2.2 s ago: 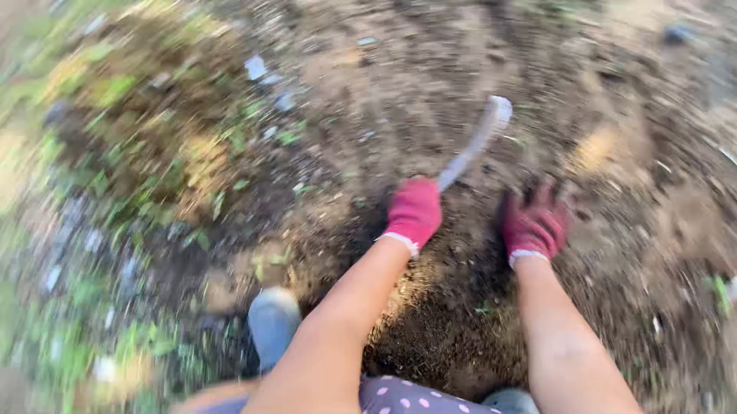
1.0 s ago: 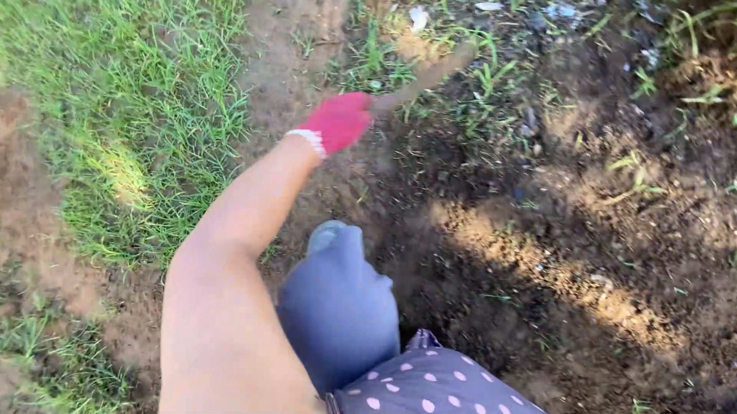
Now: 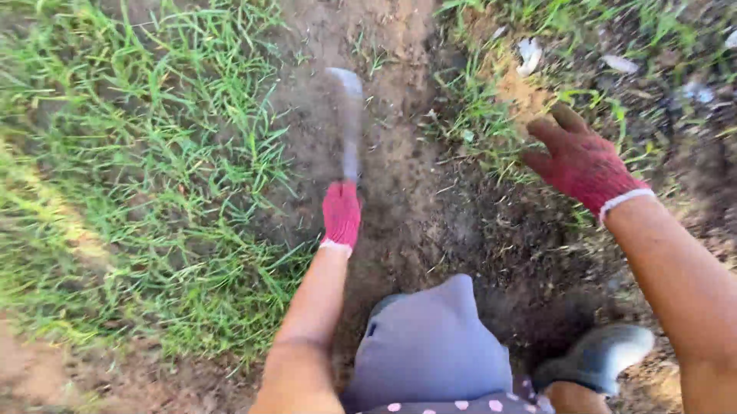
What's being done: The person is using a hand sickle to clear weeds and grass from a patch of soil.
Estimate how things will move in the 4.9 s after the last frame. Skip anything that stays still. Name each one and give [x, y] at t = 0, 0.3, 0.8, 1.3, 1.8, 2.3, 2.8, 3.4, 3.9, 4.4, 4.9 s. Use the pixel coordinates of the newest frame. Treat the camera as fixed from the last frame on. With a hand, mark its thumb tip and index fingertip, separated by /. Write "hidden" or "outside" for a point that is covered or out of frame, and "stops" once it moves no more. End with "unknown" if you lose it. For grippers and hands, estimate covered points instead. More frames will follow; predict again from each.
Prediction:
curved metal hand sickle: [350, 132] [360, 125] [289, 94] [388, 151] [339, 117] [417, 163] [366, 146] [422, 129] [362, 68] [446, 199] [367, 151]
left hand: [352, 190]/[355, 197] [353, 183]/[353, 196] [323, 148]/[325, 159] [360, 181]/[356, 196] [346, 183]/[341, 185] [383, 174]/[379, 180] [341, 190]/[333, 197] [368, 163]/[366, 169] [364, 147]/[362, 150] [411, 203]/[404, 209] [333, 182]/[324, 189]
right hand: [523, 157]/[531, 122] [474, 153]/[477, 129] [463, 151]/[469, 138] [459, 162]/[469, 140] [473, 160]/[476, 151] [511, 102]/[517, 92] [453, 131]/[452, 110] [492, 177]/[490, 165] [509, 178]/[513, 170] [534, 136]/[537, 135] [483, 146]/[481, 127]

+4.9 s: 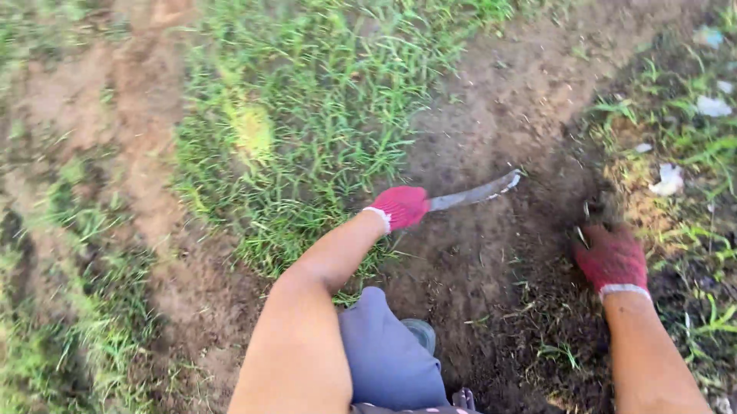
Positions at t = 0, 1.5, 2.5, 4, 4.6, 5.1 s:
curved metal hand sickle: [470, 197] [574, 277] [560, 202] [557, 146] [608, 189] [642, 270]
clump of uprooted weeds and soil: hidden [690, 293] [725, 303] outside outside outside
left hand: [429, 205]/[418, 208] [504, 271]/[510, 265] [519, 231]/[505, 239] [543, 217]/[537, 226] [567, 222]/[552, 237] [596, 273]/[577, 280]
right hand: [580, 249]/[587, 233] [659, 303]/[670, 290] [693, 317]/[700, 307] [694, 315]/[704, 307] [695, 319]/[704, 308] [703, 319]/[709, 310]

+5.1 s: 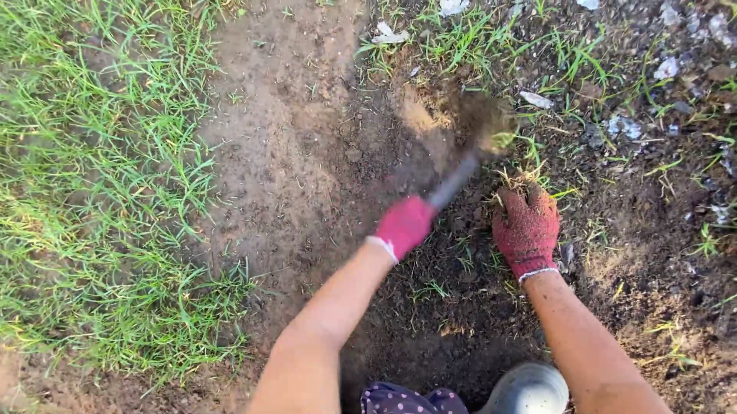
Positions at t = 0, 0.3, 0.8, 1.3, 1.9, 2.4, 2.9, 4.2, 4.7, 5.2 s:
curved metal hand sickle: [454, 182] [406, 130] [370, 137] [348, 117] [460, 159] [485, 206] [426, 189] [338, 171] [342, 153] [332, 164]
handful of green grass and dirt: hidden hidden hidden hidden hidden [536, 167] [528, 140] [472, 208] hidden hidden
left hand: [421, 204]/[413, 216] [413, 198]/[403, 211] [358, 186]/[363, 195] [365, 180]/[369, 190] [425, 200]/[415, 212] [451, 212]/[440, 223] [375, 222]/[385, 228] [385, 204]/[377, 200] [354, 198]/[333, 188] [326, 217]/[312, 207]
right hand: [502, 204]/[501, 195] [499, 205]/[498, 194] [481, 145]/[489, 90] [466, 239]/[464, 226] [503, 244]/[501, 231] [507, 242]/[510, 226] [533, 156]/[529, 113] [489, 199]/[477, 208] [689, 164]/[726, 129] [471, 267]/[475, 240]

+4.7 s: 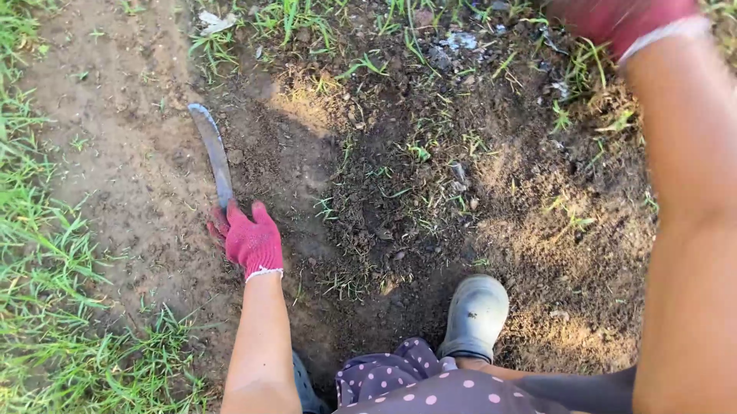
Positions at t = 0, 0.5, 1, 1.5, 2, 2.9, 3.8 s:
curved metal hand sickle: [217, 159] [218, 174] [221, 168] [224, 167] [216, 172] [324, 213] [364, 204]
left hand: [256, 199]/[232, 198] [239, 229]/[222, 225] [233, 233]/[226, 231] [247, 224]/[235, 227] [247, 229]/[235, 231] [311, 262]/[312, 273] [343, 252]/[343, 259]
right hand: [526, 55]/[543, 14] [392, 219]/[384, 194] [358, 218]/[357, 204] [480, 118]/[486, 118] [438, 240]/[421, 219] [398, 175]/[383, 170] [403, 176]/[393, 160]

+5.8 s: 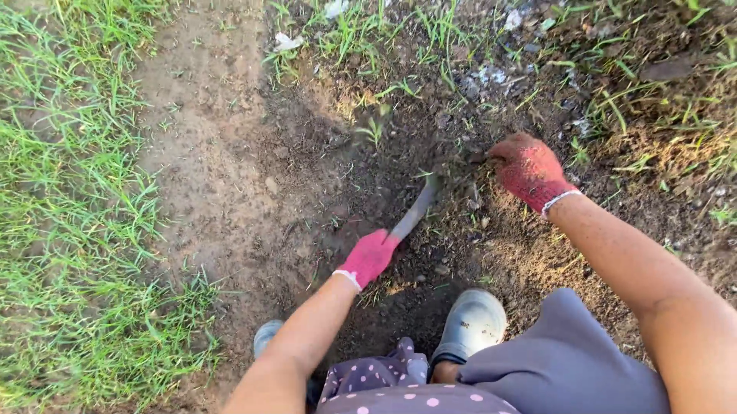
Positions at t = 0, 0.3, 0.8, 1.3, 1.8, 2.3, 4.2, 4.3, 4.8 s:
curved metal hand sickle: [416, 210] [426, 202] [429, 201] [395, 198] [389, 185] [346, 176] [400, 135] [394, 123] [405, 84]
left hand: [395, 242]/[385, 247] [393, 228]/[387, 237] [395, 226]/[387, 238] [358, 233]/[360, 231] [367, 223]/[356, 232] [341, 216]/[340, 234] [377, 169]/[368, 177] [377, 160]/[368, 170] [388, 124]/[387, 142]
right hand: [501, 163]/[493, 155] [502, 163]/[495, 155] [471, 157]/[471, 140] [455, 257]/[454, 237] [484, 199]/[472, 169] [434, 263]/[414, 239] [464, 148]/[467, 110] [460, 146]/[465, 107] [458, 146]/[469, 107]

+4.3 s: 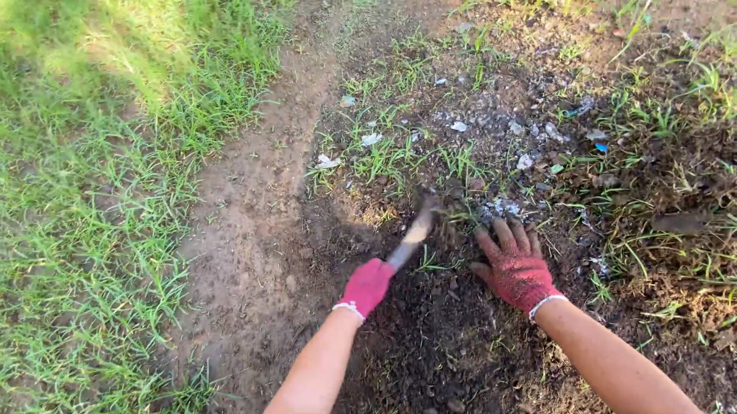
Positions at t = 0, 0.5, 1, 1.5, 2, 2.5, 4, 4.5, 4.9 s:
curved metal hand sickle: [413, 236] [426, 203] [442, 180] [442, 201] [422, 165] [454, 201] [477, 213] [437, 173] [467, 220]
left hand: [394, 269]/[385, 277] [407, 238]/[406, 254] [421, 218]/[415, 233] [421, 237]/[414, 247] [409, 204]/[409, 215] [426, 232]/[414, 245] [455, 227]/[432, 248] [413, 203]/[404, 220] [424, 234]/[411, 244]

